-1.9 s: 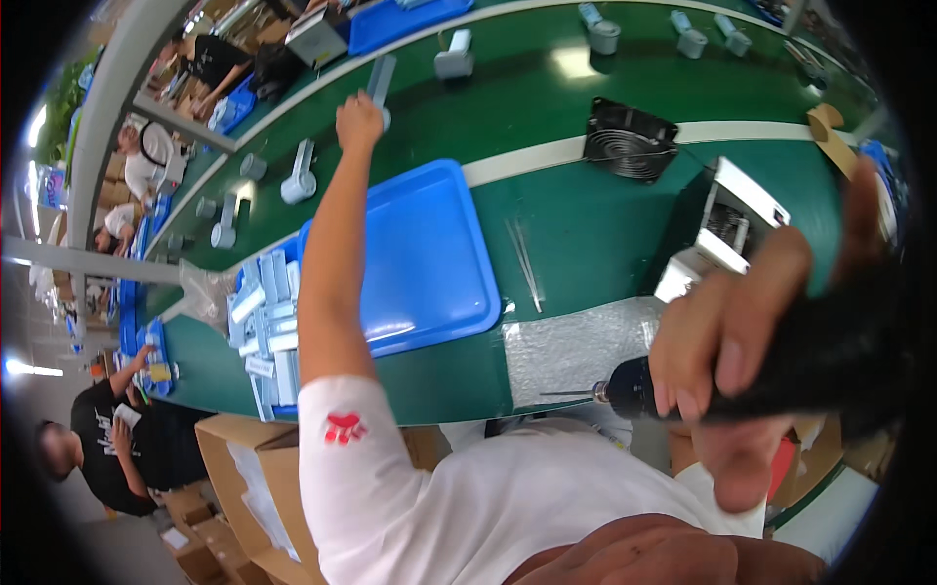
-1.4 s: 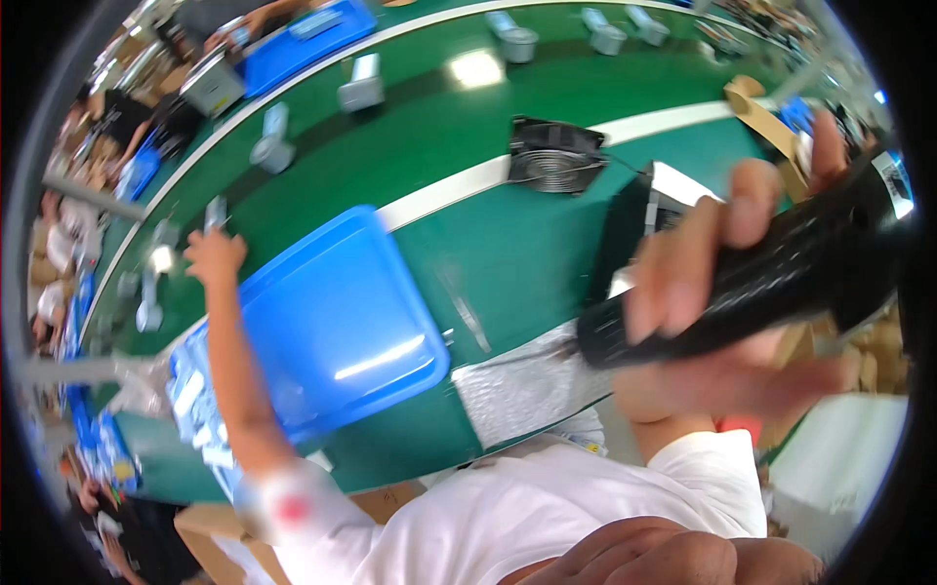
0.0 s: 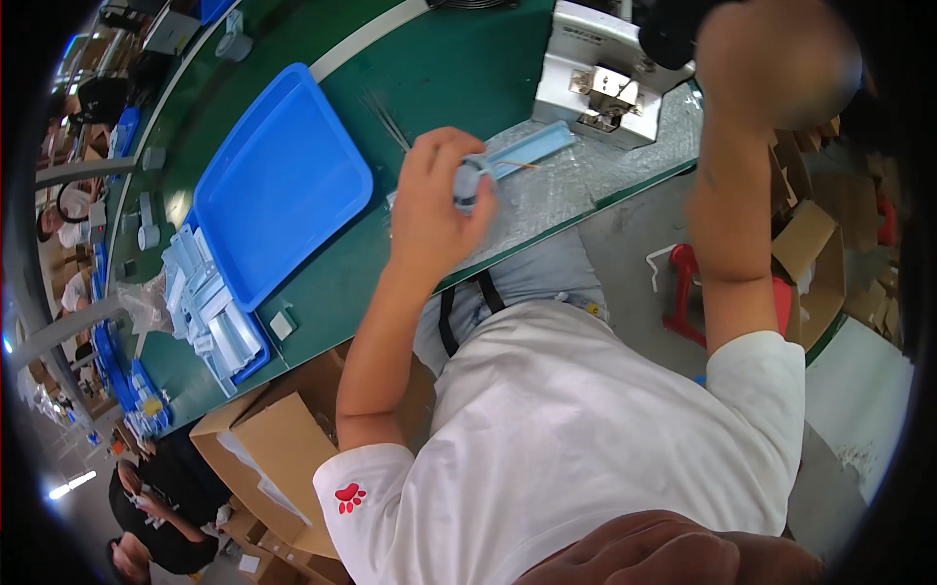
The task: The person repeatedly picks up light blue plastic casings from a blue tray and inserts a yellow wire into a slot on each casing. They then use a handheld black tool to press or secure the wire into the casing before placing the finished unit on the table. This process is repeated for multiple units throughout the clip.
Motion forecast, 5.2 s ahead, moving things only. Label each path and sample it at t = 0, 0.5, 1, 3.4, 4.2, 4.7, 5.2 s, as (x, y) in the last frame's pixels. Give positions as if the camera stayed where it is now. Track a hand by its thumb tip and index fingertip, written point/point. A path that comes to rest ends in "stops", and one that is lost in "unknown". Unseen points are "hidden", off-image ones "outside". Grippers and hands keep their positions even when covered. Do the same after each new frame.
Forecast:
black electric screwdriver: (676, 26) (673, 41) (668, 56) hidden (620, 94) (765, 54) (692, 52)
light blue casing with yellow wire: (509, 158) (529, 146) (509, 148) (513, 160) (523, 151) (468, 152) (481, 161)
left hand: (485, 184)/(477, 149) (519, 183)/(515, 157) (437, 170)/(454, 145) (437, 198)/(456, 184) (447, 206)/(460, 191) (430, 197)/(445, 180) (432, 204)/(448, 188)

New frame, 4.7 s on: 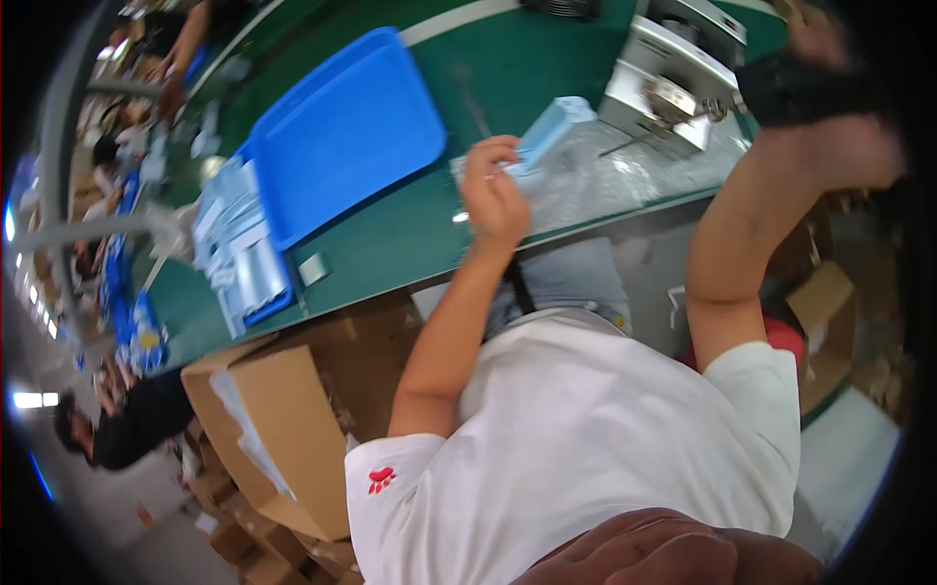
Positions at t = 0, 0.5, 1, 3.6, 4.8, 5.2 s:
black electric screwdriver: (802, 88) (748, 76) (681, 70) (757, 43) (670, 36) (693, 68)
light blue casing with yellow wire: (542, 136) (555, 145) (559, 150) (230, 40) outside outside
left hand: (499, 169)/(516, 157) (499, 176)/(517, 164) (505, 174)/(525, 162) (254, 44)/(244, 53) (550, 149)/(565, 142) (549, 149)/(565, 144)

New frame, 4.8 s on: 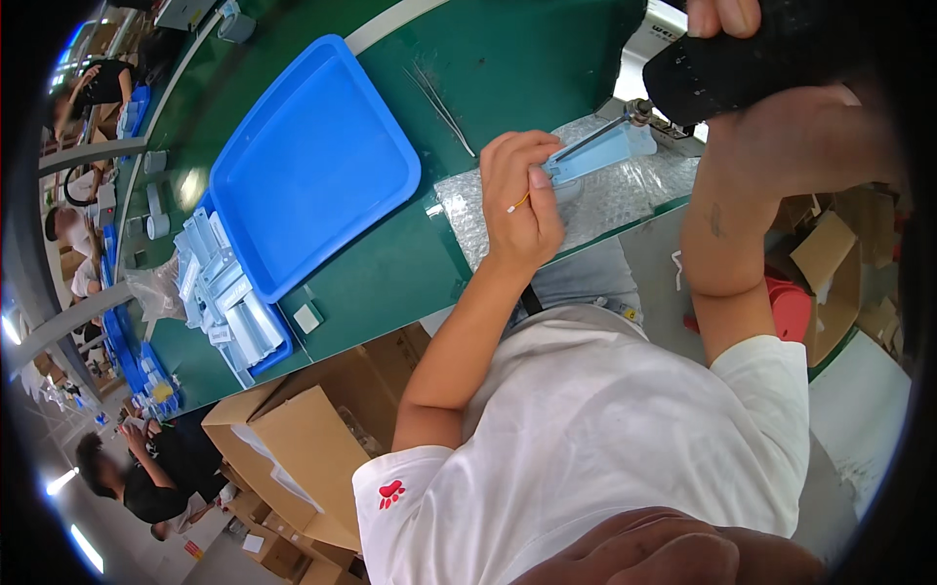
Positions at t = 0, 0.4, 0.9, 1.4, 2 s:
black electric screwdriver: (732, 70) (732, 86) (784, 88) (763, 90) (737, 93)
light blue casing with yellow wire: (590, 155) (593, 158) (567, 138) (574, 148) (592, 153)

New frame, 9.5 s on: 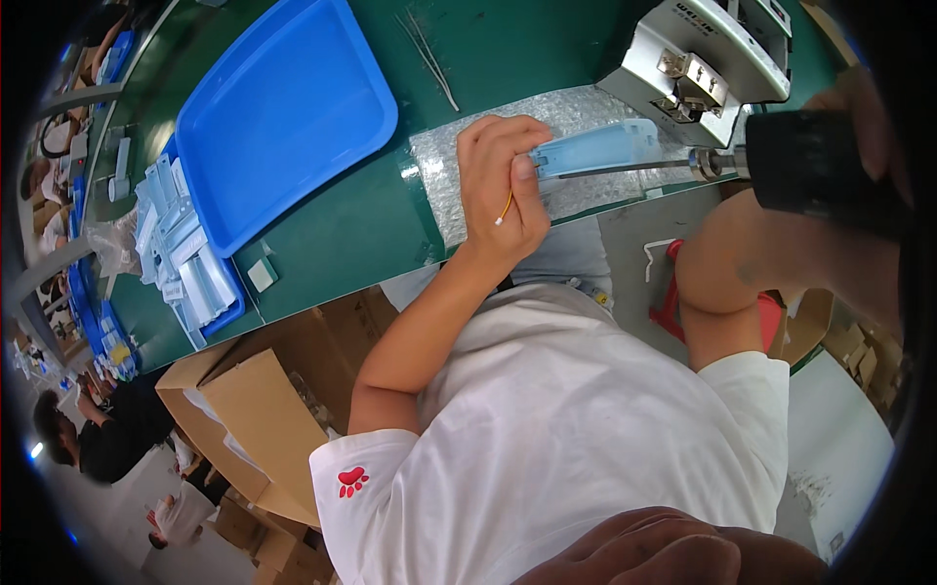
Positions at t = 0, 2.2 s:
black electric screwdriver: (823, 168) (851, 140)

